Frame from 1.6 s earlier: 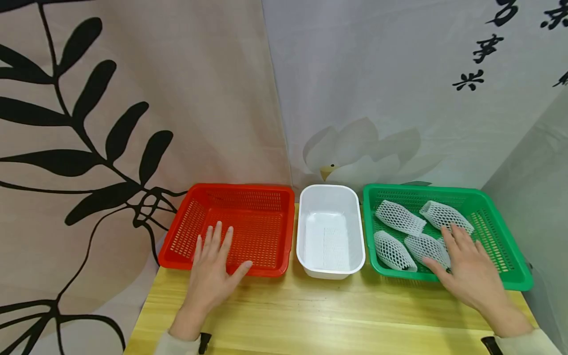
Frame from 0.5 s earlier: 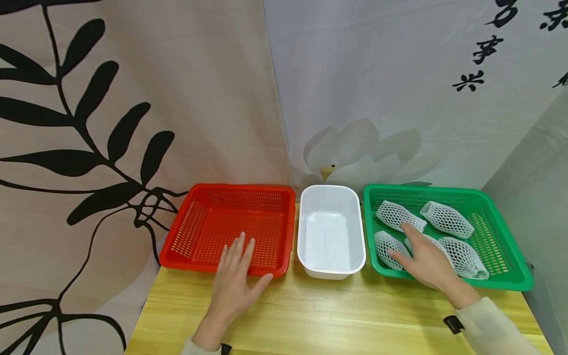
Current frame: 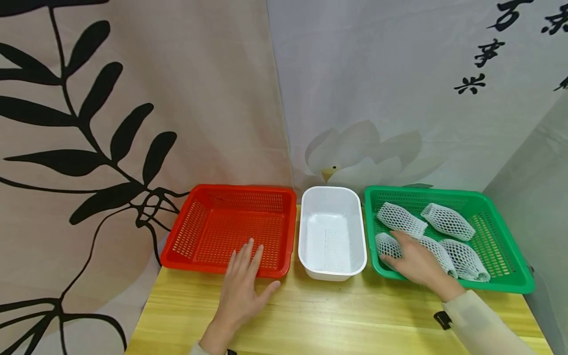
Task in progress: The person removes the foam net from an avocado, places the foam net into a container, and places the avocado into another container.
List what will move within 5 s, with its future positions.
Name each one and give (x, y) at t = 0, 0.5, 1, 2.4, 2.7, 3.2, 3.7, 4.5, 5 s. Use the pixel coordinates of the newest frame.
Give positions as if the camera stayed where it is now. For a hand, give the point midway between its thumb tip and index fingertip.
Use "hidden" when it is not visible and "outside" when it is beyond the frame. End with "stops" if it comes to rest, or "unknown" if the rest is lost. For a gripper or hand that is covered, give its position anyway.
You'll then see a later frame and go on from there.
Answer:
white foam net: (387, 247) (386, 246) (393, 243) (397, 249) (392, 259) (387, 275) (378, 294) (354, 308) (350, 309)
dark green avocado: (388, 248) (387, 247) (394, 244) (400, 252) (394, 262) (389, 278) (381, 297) (357, 310) (353, 309)
left hand: (266, 262) (272, 268) (281, 273) (295, 286) (299, 290) (305, 296) (311, 302) (313, 305) (315, 305)
right hand: (381, 242) (382, 246) (389, 240) (390, 248) (384, 258) (378, 274) (369, 291) (350, 307) (345, 307)

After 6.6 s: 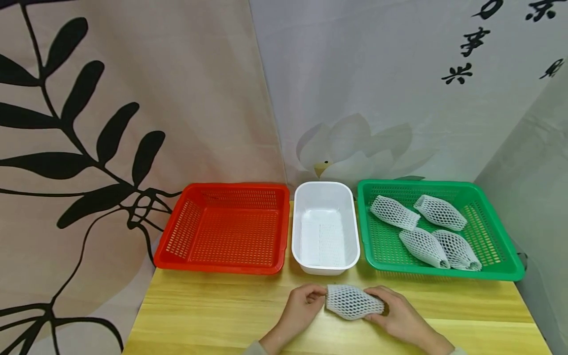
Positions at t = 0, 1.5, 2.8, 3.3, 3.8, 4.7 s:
white foam net: (353, 302) (354, 306) (351, 307) (354, 304) (363, 303) (365, 293)
dark green avocado: (351, 302) (347, 306) (332, 307) (325, 303) (317, 301) (292, 282)
left hand: (323, 295) (329, 303) (329, 306) (324, 303) (314, 301) (289, 285)
right hand: (357, 303) (355, 307) (358, 309) (362, 306) (370, 306) (380, 297)

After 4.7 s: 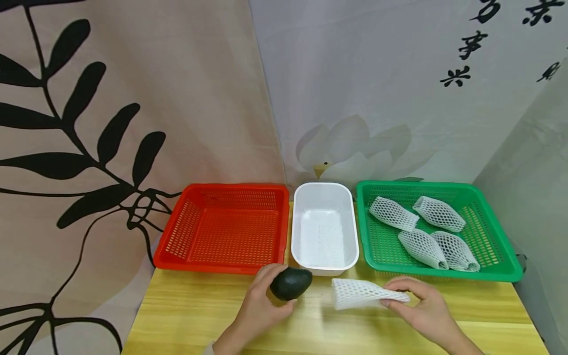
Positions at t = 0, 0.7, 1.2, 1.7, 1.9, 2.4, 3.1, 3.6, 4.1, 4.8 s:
white foam net: (364, 294) (362, 261) (351, 240) (339, 222) (335, 217) (331, 210) (331, 230) stops
dark green avocado: (291, 283) (270, 261) (259, 248) (253, 238) (251, 235) stops
left hand: (288, 285) (268, 262) (258, 248) (251, 238) (249, 235) (246, 232) (245, 231) (243, 232) stops
right hand: (378, 298) (375, 268) (362, 251) (349, 234) (343, 229) (337, 221) (335, 222) (363, 222) (390, 224) (408, 240)

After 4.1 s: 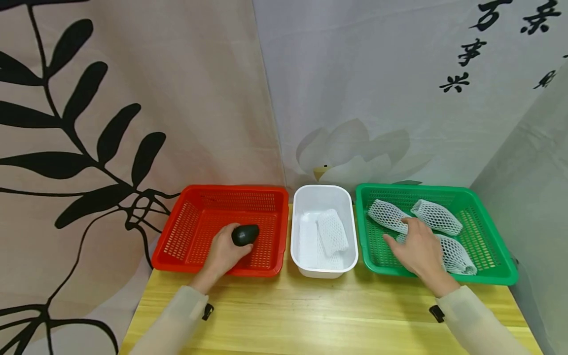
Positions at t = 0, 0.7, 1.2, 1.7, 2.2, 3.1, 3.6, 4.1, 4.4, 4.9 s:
white foam net: (404, 240) (404, 240) (411, 242) (410, 242) (417, 238) (418, 231) (416, 229) (404, 225) (379, 225) hidden
dark green avocado: (421, 251) (421, 251) (414, 244) (413, 244) (422, 240) (425, 234) (423, 234) (414, 235) (406, 239) (396, 248)
left hand: (241, 235) (242, 238) (239, 239) (239, 239) (238, 237) (236, 233) (246, 234) (251, 236) (253, 240) (258, 247)
right hand: (388, 227) (407, 243) (409, 249) (413, 248) (417, 241) (419, 235) (416, 234) (407, 236) (401, 238) (392, 248)

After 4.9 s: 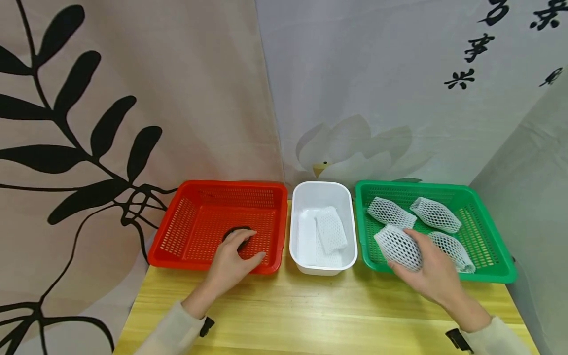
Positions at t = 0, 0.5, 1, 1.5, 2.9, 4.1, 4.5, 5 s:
white foam net: (399, 248) (386, 262) (375, 274) (364, 285) (339, 301) (342, 295) (344, 295) (348, 298)
dark green avocado: (402, 249) (389, 264) (379, 276) (369, 286) (342, 300) stops
left hand: (257, 244) (262, 253) (270, 263) (283, 280) (304, 298) (312, 293) (316, 294) (322, 297)
right hand: (392, 246) (379, 261) (368, 273) (358, 286) (334, 299) (345, 296) (347, 297) (349, 301)

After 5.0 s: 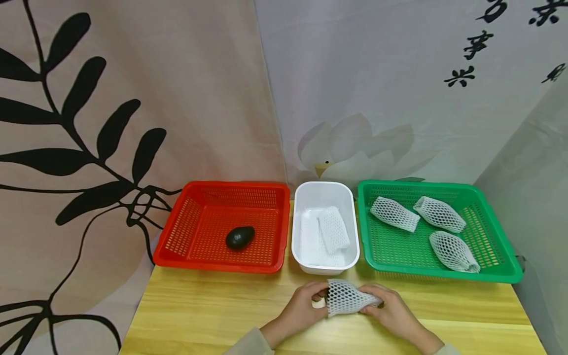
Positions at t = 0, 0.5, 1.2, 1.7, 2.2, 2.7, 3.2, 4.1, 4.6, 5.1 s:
white foam net: (351, 298) (350, 301) (348, 306) (351, 303) (354, 301) (358, 300) (362, 294) (356, 262) (347, 240) (337, 221)
dark green avocado: (343, 298) (337, 301) (333, 306) (325, 301) (317, 295) (313, 295) (304, 290) (277, 269) (265, 255) (257, 245)
left hand: (325, 296) (328, 300) (328, 308) (324, 301) (316, 297) (311, 297) (300, 292) (274, 270) (263, 257) (253, 245)
right hand: (352, 300) (352, 303) (352, 306) (357, 306) (361, 306) (365, 306) (369, 303) (363, 271) (356, 253) (346, 236)

